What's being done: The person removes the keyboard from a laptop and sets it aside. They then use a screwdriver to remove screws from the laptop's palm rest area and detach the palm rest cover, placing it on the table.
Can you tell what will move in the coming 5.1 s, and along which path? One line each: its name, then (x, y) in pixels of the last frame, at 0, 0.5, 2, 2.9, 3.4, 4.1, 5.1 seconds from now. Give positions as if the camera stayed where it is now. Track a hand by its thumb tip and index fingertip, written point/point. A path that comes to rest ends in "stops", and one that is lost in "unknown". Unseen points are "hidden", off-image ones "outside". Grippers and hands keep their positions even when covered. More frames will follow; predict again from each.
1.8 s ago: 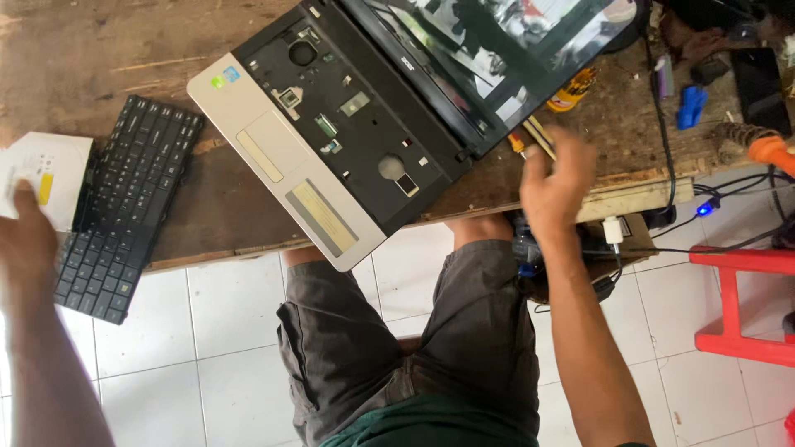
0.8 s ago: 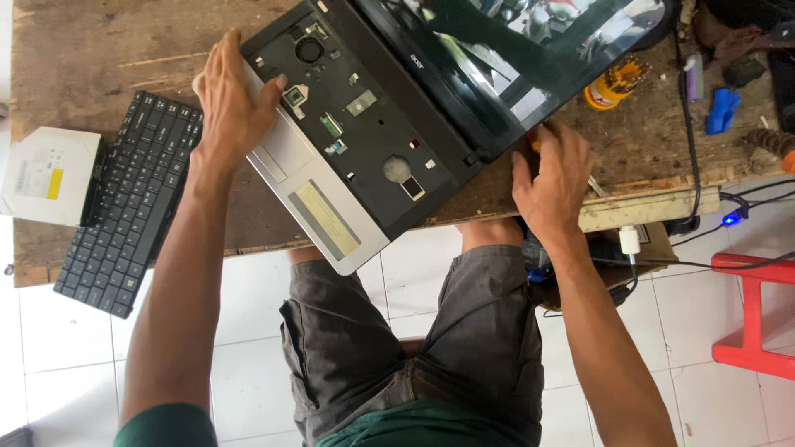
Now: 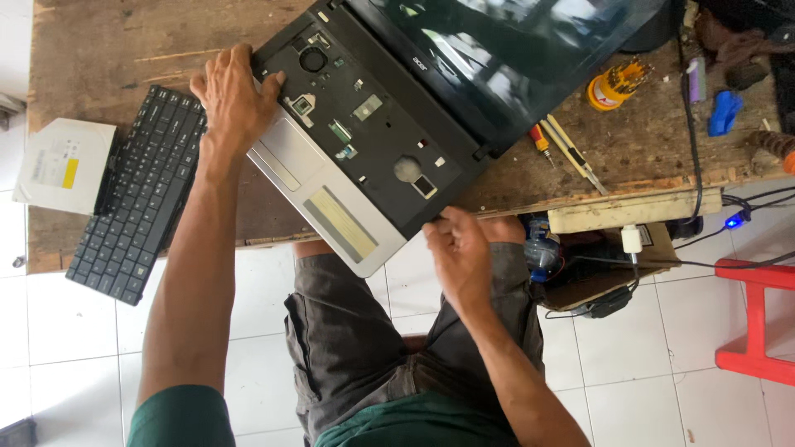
open Acer laptop: (401, 106) (399, 115) (393, 120) (392, 118) (393, 118) (392, 119) (391, 112)
left hand: (281, 76)/(254, 66) (289, 142)/(256, 135) (459, 296)/(466, 229) (458, 291)/(466, 224) (461, 295)/(465, 228) (460, 294)/(467, 226) (490, 269)/(492, 193)
right hand: (428, 228)/(436, 213) (476, 205)/(493, 193) (474, 244)/(488, 219) (478, 244)/(486, 223) (479, 244)/(482, 228) (478, 244)/(481, 231) (502, 221)/(498, 193)

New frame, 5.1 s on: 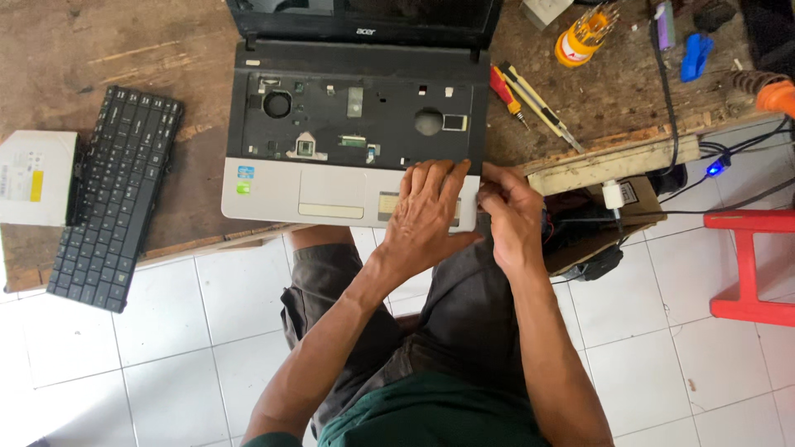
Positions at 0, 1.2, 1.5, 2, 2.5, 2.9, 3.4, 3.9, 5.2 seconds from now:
open Acer laptop: (360, 92) (361, 92) (360, 90) (359, 89) (362, 92) (360, 94) (366, 101) (372, 108) (370, 109)
left hand: (475, 241)/(468, 163) (449, 239)/(458, 180) (452, 236)/(457, 188) (450, 231)/(442, 182) (364, 231)/(257, 183) (308, 232)/(216, 195) (296, 243)/(231, 218) (309, 263)/(258, 245) (330, 257)/(257, 241)
right hand: (482, 190)/(475, 163) (480, 226)/(476, 177) (480, 225)/(478, 174) (480, 218)/(481, 172) (475, 214)/(483, 175) (470, 208)/(481, 171) (489, 212)/(497, 177) (513, 196)/(519, 171) (487, 222)/(519, 168)

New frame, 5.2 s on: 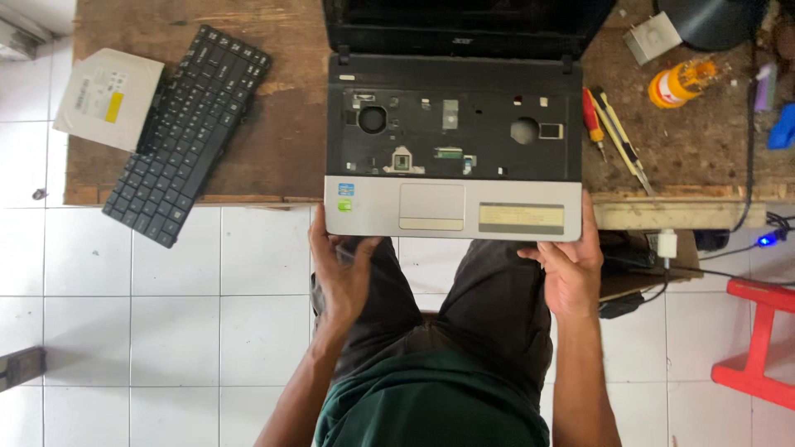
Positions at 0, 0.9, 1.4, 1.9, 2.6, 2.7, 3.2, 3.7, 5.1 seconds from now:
open Acer laptop: (456, 102) (456, 102) (456, 103) (458, 101) (458, 100) (443, 91) (412, 74) stops
left hand: (378, 239)/(314, 208) (423, 242)/(314, 224) (357, 238)/(324, 202) (353, 240)/(326, 203) (343, 25)/(338, 30) (319, 39)/(315, 47) (300, 109)/(255, 105) (298, 110)/(255, 104) (465, 254)/(445, 189)
right hand: (542, 240)/(587, 193) (508, 242)/(544, 228) (457, 239)/(440, 241) (411, 236)/(395, 237) (423, 240)/(409, 236) (440, 234)/(426, 240) (480, 211)/(471, 222) (475, 213)/(464, 223) (480, 227)/(479, 222)

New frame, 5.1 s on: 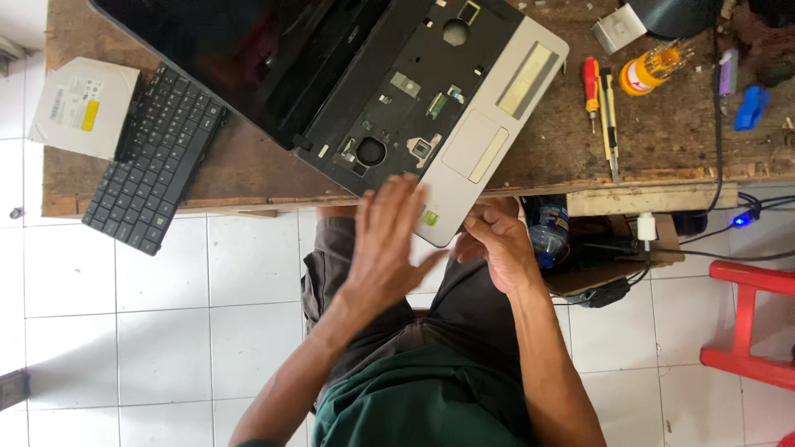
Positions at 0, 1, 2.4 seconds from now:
left hand: (449, 247)/(425, 184) (440, 239)/(435, 208) (393, 217)/(405, 192)
right hand: (463, 220)/(461, 216) (447, 222)/(447, 215) (573, 26)/(582, 3)

